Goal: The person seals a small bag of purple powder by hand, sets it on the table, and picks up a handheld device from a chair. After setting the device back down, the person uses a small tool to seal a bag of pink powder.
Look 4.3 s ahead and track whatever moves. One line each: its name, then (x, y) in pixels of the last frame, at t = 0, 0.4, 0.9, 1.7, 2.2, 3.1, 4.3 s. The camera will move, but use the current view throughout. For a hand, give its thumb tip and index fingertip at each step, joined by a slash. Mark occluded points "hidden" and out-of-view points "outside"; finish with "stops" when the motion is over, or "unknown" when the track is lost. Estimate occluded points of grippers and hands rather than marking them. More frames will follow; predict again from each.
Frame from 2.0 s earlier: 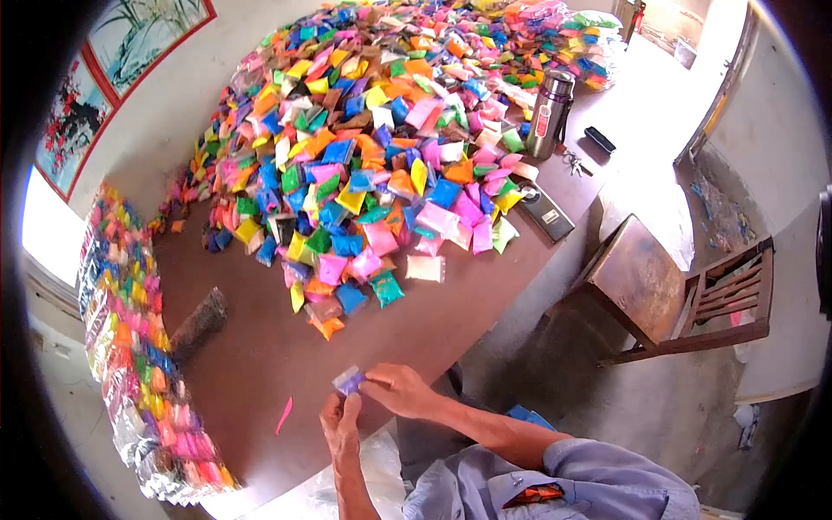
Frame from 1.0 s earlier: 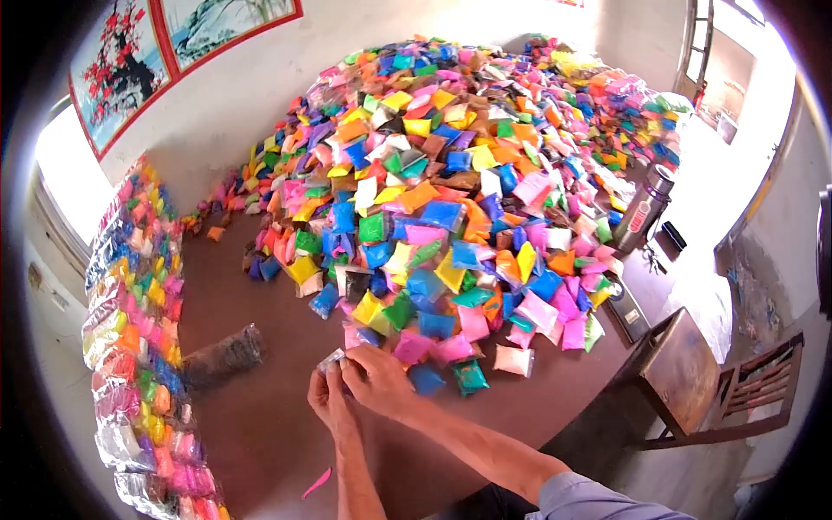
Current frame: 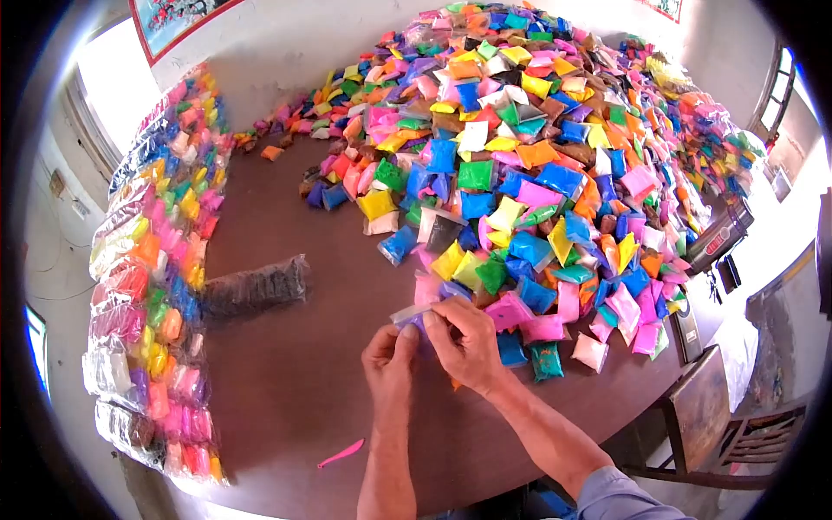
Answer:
small bag of purple powder: (412, 318) (416, 324) (420, 316) (435, 311) (431, 312) (429, 325) (424, 334)
left hand: (409, 327)/(416, 330) (418, 327)/(421, 319) (423, 328)/(430, 328) (433, 329)/(438, 344) (428, 330)/(433, 337) (427, 333)/(429, 333) (413, 329)/(417, 331)
right hand: (433, 314)/(431, 312) (433, 323)/(434, 317) (438, 319)/(443, 327) (453, 310)/(454, 322) (445, 316)/(451, 323) (443, 323)/(446, 323) (437, 327)/(438, 327)

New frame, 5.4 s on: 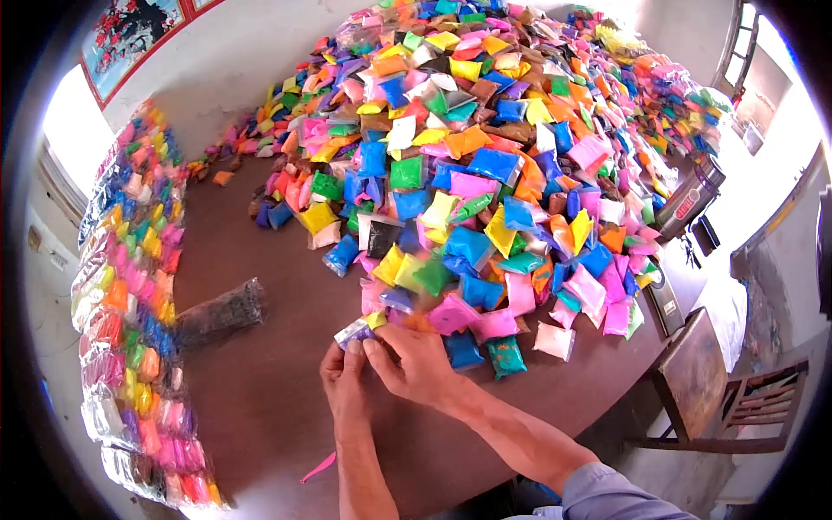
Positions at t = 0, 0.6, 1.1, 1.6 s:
small bag of purple powder: (354, 335) (361, 321) (353, 318) (343, 327)
right hand: (369, 345)/(376, 338) (377, 332)/(380, 317) (377, 335)/(379, 319) (371, 344)/(370, 330)

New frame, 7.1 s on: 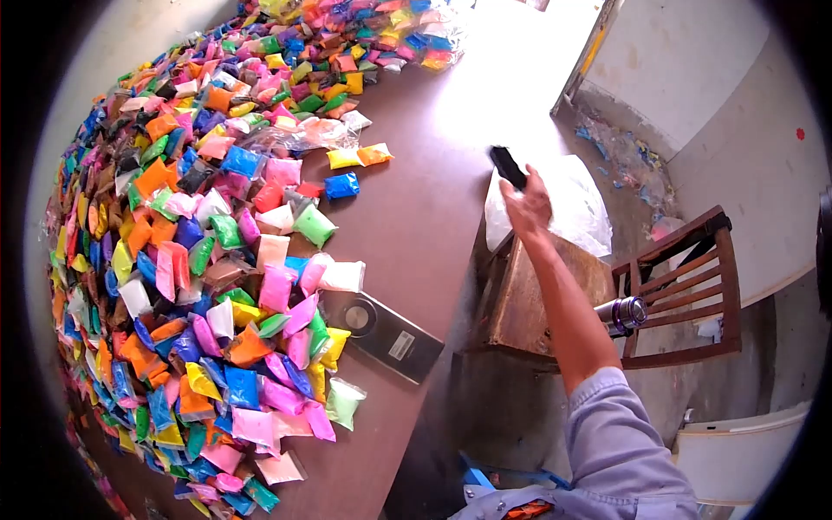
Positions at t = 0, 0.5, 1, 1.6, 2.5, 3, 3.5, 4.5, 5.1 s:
flat dark handheld device: (387, 335) (387, 335) (387, 335) (387, 335) (416, 353) (426, 358) (531, 350) (524, 383) (524, 383)
wooden chair: (602, 299) (602, 299) (602, 299) (602, 299) (602, 299) (602, 299) (602, 299) (597, 317) (596, 319)

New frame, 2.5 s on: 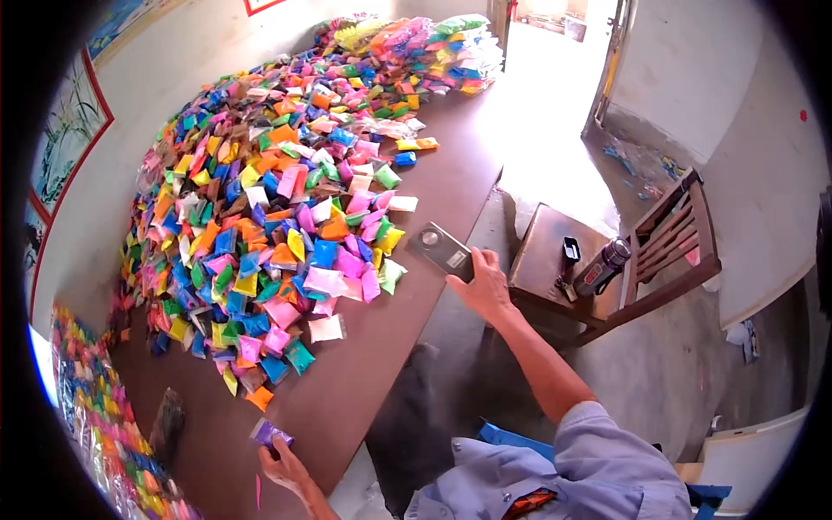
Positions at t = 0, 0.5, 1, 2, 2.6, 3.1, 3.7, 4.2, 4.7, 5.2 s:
small bag of purple powder: (270, 435) (270, 435) (271, 434) (274, 432) (274, 432) (275, 430) (272, 431) (281, 429) (290, 412) (290, 413)
flat dark handheld device: (445, 252) (451, 259) (540, 292) (535, 321) stops
wooden chair: (598, 270) (598, 270) (598, 270) (602, 277) (602, 281) (597, 297) (584, 302) stops
left hand: (273, 437)/(275, 447) (272, 437)/(272, 443) (275, 435)/(276, 446) (277, 432)/(276, 438) (273, 433)/(276, 444) (274, 432)/(277, 443) (278, 435)/(282, 442) (275, 438)/(277, 431) (277, 411)/(282, 411) (279, 410)/(285, 410)
right hand: (450, 279)/(475, 246) (463, 292)/(484, 255) (529, 309)/(557, 300) (573, 303)/(563, 305) (572, 316)/(562, 316) (565, 338)/(555, 336) (515, 353)/(509, 354) (286, 425)/(290, 421) (291, 407)/(290, 405) (293, 402)/(289, 400)

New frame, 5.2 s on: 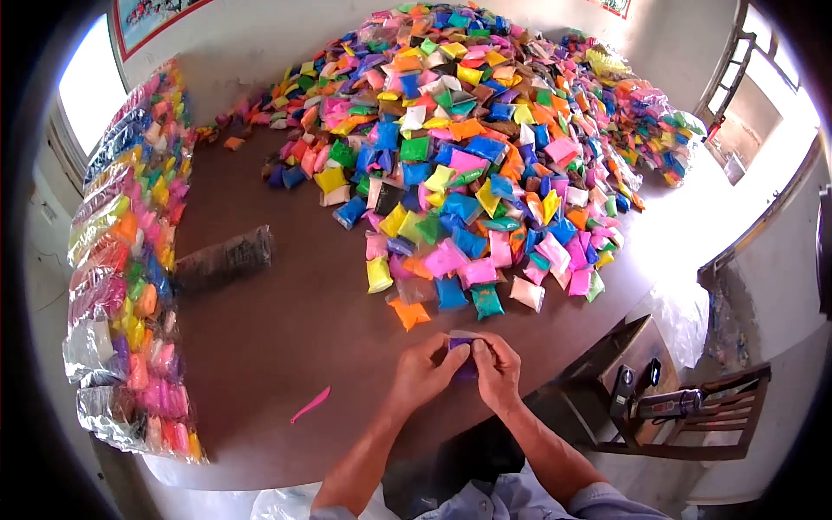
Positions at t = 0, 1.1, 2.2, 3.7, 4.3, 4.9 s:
small bag of purple powder: (463, 354) (469, 336) (457, 337) (465, 359) (462, 346) (462, 332)

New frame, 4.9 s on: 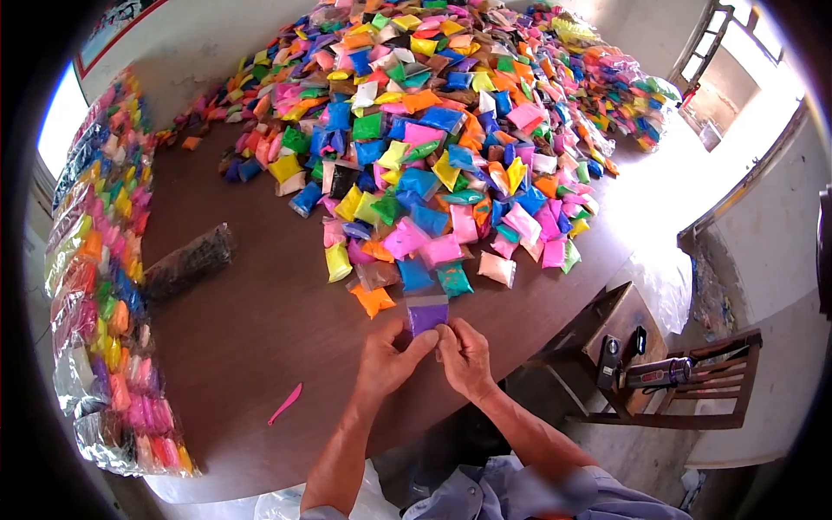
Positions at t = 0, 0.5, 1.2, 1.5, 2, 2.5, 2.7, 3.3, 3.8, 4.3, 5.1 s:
small bag of purple powder: (428, 316) (421, 314) (422, 364) (428, 364) (415, 367) (422, 366) (418, 366) (421, 348) (419, 344) (396, 347) (406, 358)
left hand: (431, 332)/(425, 326) (432, 330)/(427, 326) (418, 366)/(417, 370) (414, 364)/(416, 366) (404, 365)/(406, 360) (402, 361)/(408, 365) (401, 361)/(404, 364) (422, 363)/(418, 363) (423, 364)/(417, 358) (406, 364)/(403, 358) (408, 366)/(409, 362)
right hand: (440, 328)/(436, 338) (439, 328)/(432, 324) (433, 346)/(429, 339) (438, 348)/(435, 343) (430, 359)/(425, 353) (437, 345)/(434, 343) (434, 347)/(432, 344) (432, 346)/(431, 342) (434, 349)/(431, 340) (424, 359)/(420, 348) (426, 357)/(423, 352)

